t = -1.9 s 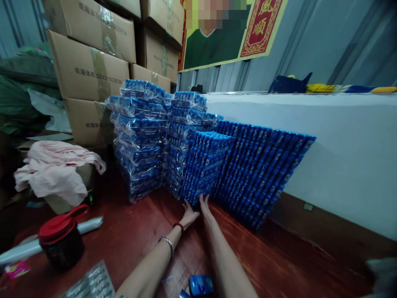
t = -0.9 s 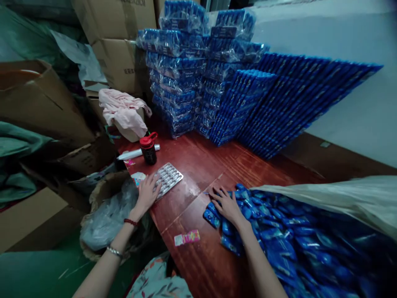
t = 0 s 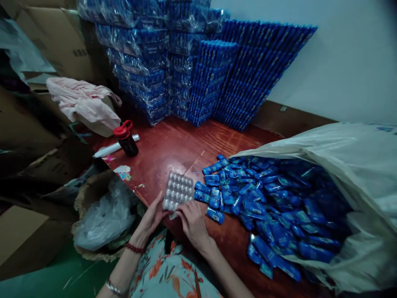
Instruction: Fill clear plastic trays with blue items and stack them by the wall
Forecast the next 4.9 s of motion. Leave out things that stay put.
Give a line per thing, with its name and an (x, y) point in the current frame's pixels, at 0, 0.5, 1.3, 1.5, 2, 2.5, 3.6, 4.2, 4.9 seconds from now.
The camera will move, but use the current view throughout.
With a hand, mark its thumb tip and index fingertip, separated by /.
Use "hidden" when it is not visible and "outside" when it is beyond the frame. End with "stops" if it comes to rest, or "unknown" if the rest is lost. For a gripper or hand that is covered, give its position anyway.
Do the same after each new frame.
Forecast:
clear plastic tray: (178, 192) (172, 193) (152, 193) (153, 191) (156, 192) (148, 191) (148, 198) (149, 195) (155, 200)
clear plastic tray: hidden hidden hidden hidden hidden (161, 180) (141, 169) stops
left hand: (165, 193)/(174, 195) (164, 189)/(177, 196) (140, 187)/(154, 187) (143, 187)/(156, 190) (146, 187)/(163, 190) (133, 188)/(150, 186) (137, 196)/(157, 197) (135, 194)/(152, 190) (144, 196)/(161, 197)
right hand: (177, 212)/(175, 214) (172, 212)/(169, 213) (165, 188)/(161, 182) (153, 206)/(153, 208) (157, 205)/(158, 209) (170, 181)/(166, 184) (150, 216)/(152, 219) (187, 188)/(183, 187) (158, 212)/(158, 219)

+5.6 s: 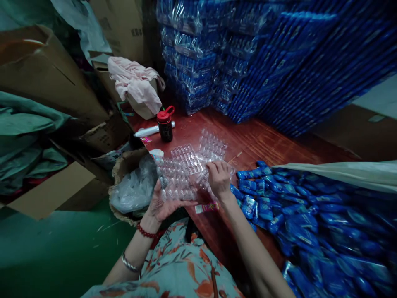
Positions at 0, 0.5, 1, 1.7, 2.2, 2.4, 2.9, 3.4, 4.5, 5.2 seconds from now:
clear plastic tray: (176, 180) (182, 186) (192, 189) (274, 181) (230, 225) (240, 239) (276, 251) stops
clear plastic tray: (211, 153) (204, 162) stops
small blue packet: hidden hidden hidden hidden hidden (241, 192) (240, 192) (237, 187) (240, 227) (248, 229)
small blue packet: hidden hidden hidden hidden hidden hidden hidden (251, 179) (252, 233) (254, 233)
left hand: (161, 178)/(183, 173) (177, 183)/(191, 186) unknown
right hand: (209, 168)/(205, 167) (185, 200)/(184, 205) (190, 210)/(187, 213) (261, 210)/(258, 206) (238, 259)/(229, 254) (246, 270)/(236, 260) (251, 216)/(244, 206) (238, 188)/(232, 175) (243, 240)/(234, 227) (245, 239)/(235, 226)

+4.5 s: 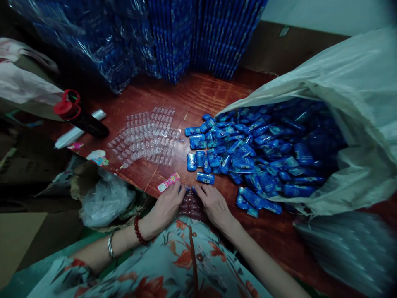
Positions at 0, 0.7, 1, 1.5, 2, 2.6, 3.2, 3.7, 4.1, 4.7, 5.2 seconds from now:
small blue packet: (186, 189) (188, 187) (187, 183) (185, 174) stops
small blue packet: (192, 161) (192, 161) (192, 161) (193, 158) (171, 179) (182, 196) (183, 186) (182, 181) stops
small blue packet: (205, 178) (205, 178) (205, 178) (204, 176) (201, 197) (196, 194) (193, 190) (195, 185) stops
small blue packet: hidden hidden hidden hidden (194, 158) (194, 158) (194, 158) (193, 155) (190, 155) (175, 188) (181, 186)
small blue packet: hidden hidden hidden hidden hidden hidden hidden (215, 165) (212, 181) (195, 190) (193, 190)
left hand: (174, 195)/(185, 188) (179, 187)/(188, 186) (185, 187)/(191, 184) (196, 167)/(195, 151) (177, 182)/(173, 172) (171, 201)/(178, 191) (183, 191)/(187, 192) (191, 165)/(192, 162) (192, 163)/(193, 154) (172, 189)/(172, 184) (183, 195)/(187, 193)
right hand: (201, 194)/(193, 187) (202, 192)/(194, 186) (199, 188)/(194, 182) (207, 177)/(208, 174) (206, 204)/(203, 196) (200, 201)/(192, 194) (194, 194)/(191, 187) (209, 166)/(211, 162) (217, 183)/(218, 179) (208, 200)/(197, 190) (194, 195)/(188, 189)

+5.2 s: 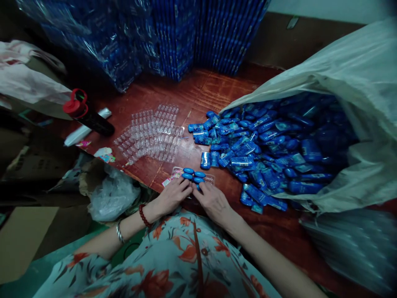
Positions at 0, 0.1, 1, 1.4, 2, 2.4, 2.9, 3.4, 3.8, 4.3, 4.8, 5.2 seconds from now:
clear plastic tray: (191, 187) (191, 187) (191, 187) (181, 183) (184, 176) (184, 177) (187, 176) stops
small blue packet: (185, 182) (185, 181) (180, 171) stops
small blue packet: (197, 186) (198, 186) (192, 174) stops
small blue packet: (205, 161) (205, 161) (183, 180) (169, 191) (178, 182) (179, 179) (178, 178) (181, 176) stops
small blue packet: (215, 159) (215, 159) (224, 165) (198, 196) (195, 185) (189, 181) (193, 179) stops
small blue packet: hidden hidden hidden hidden hidden hidden (220, 163) (224, 162) (187, 189) (173, 184) (181, 188) (186, 182)
small blue packet: hidden hidden hidden hidden (224, 179) (224, 179) (224, 175) (233, 187) (204, 197) (192, 189) (191, 189) (193, 186)
left hand: (188, 191)/(192, 189) (187, 191)/(192, 187) (180, 158)/(191, 149) (167, 194)/(168, 188) (171, 187)/(180, 180) (176, 185)/(181, 183) (186, 181)/(193, 173) (221, 167)/(224, 159) (181, 194)/(190, 183) (169, 200)/(178, 190) (176, 198)/(186, 189) (184, 193)/(193, 187)
right hand: (199, 190)/(192, 185) (200, 191)/(193, 185) (225, 169)/(223, 161) (204, 205)/(202, 197) (204, 189)/(196, 182) (194, 185)/(187, 182) (215, 180)/(214, 176) (230, 187)/(233, 179) (208, 200)/(206, 194) (197, 198)/(192, 193) (196, 193)/(191, 192) (197, 193)/(196, 183)

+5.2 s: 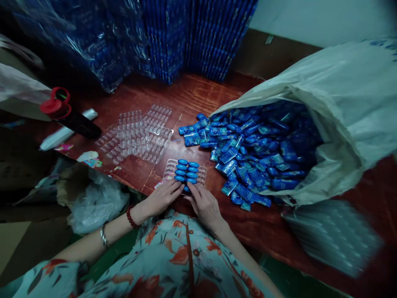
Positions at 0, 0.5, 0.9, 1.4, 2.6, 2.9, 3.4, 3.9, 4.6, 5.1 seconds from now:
clear plastic tray: (185, 177) (185, 177) (185, 177) (185, 177) (185, 177) (185, 177) (185, 177) (185, 177) (187, 172) (191, 172)
small blue packet: (192, 140) (191, 139) (180, 147) (174, 197) (180, 191) (182, 189) (181, 187) (184, 186) stops
small blue packet: (228, 186) (226, 187) (191, 197) (187, 195) (187, 195) (190, 193) (190, 190) (192, 189) hidden hidden
left hand: (178, 196)/(186, 190) (190, 145)/(191, 138) (176, 149)/(178, 147) (162, 203)/(169, 196) (177, 200)/(187, 192) (180, 197)/(188, 188) (178, 193)/(186, 186) (184, 193)/(187, 193) (171, 184)/(163, 173) (181, 181)/(176, 178)
right hand: (190, 195)/(189, 185) (221, 186)/(226, 180) (199, 201)/(195, 194) (192, 199)/(185, 195) (194, 201)/(186, 190) (195, 197)/(190, 185) (195, 197)/(191, 187) (196, 194)/(191, 186) (187, 189)/(179, 183) (193, 192)/(186, 188)

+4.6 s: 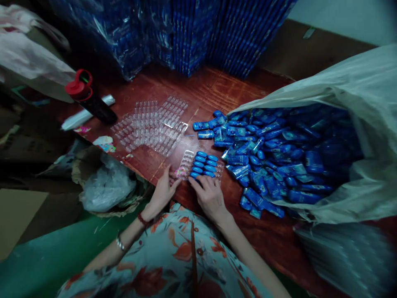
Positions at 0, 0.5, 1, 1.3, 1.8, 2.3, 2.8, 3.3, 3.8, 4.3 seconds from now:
small blue packet: (206, 134) (206, 134) (206, 134) (207, 135) (194, 129) (184, 153) (182, 152) (182, 158) (185, 156) (185, 155)
small blue packet: hidden hidden hidden (229, 146) (231, 152) (228, 160) (227, 169) (225, 167) (222, 162) (221, 163)
left hand: (180, 179)/(173, 166) (190, 178)/(185, 173) (183, 170)/(182, 170) (205, 138)/(207, 137) (198, 134)/(202, 126) (180, 154)/(183, 149) (180, 152)/(180, 146) (180, 162)/(182, 152) (179, 157)/(185, 151) (187, 156)/(189, 158)
right hand: (197, 187)/(189, 180) (203, 190)/(196, 185) (205, 187)/(197, 180) (226, 147)/(224, 143) (232, 152)/(231, 147) (231, 159)/(231, 154) (227, 171)/(227, 164) (226, 170)/(225, 169) (228, 166)/(222, 158) (226, 164)/(216, 161)

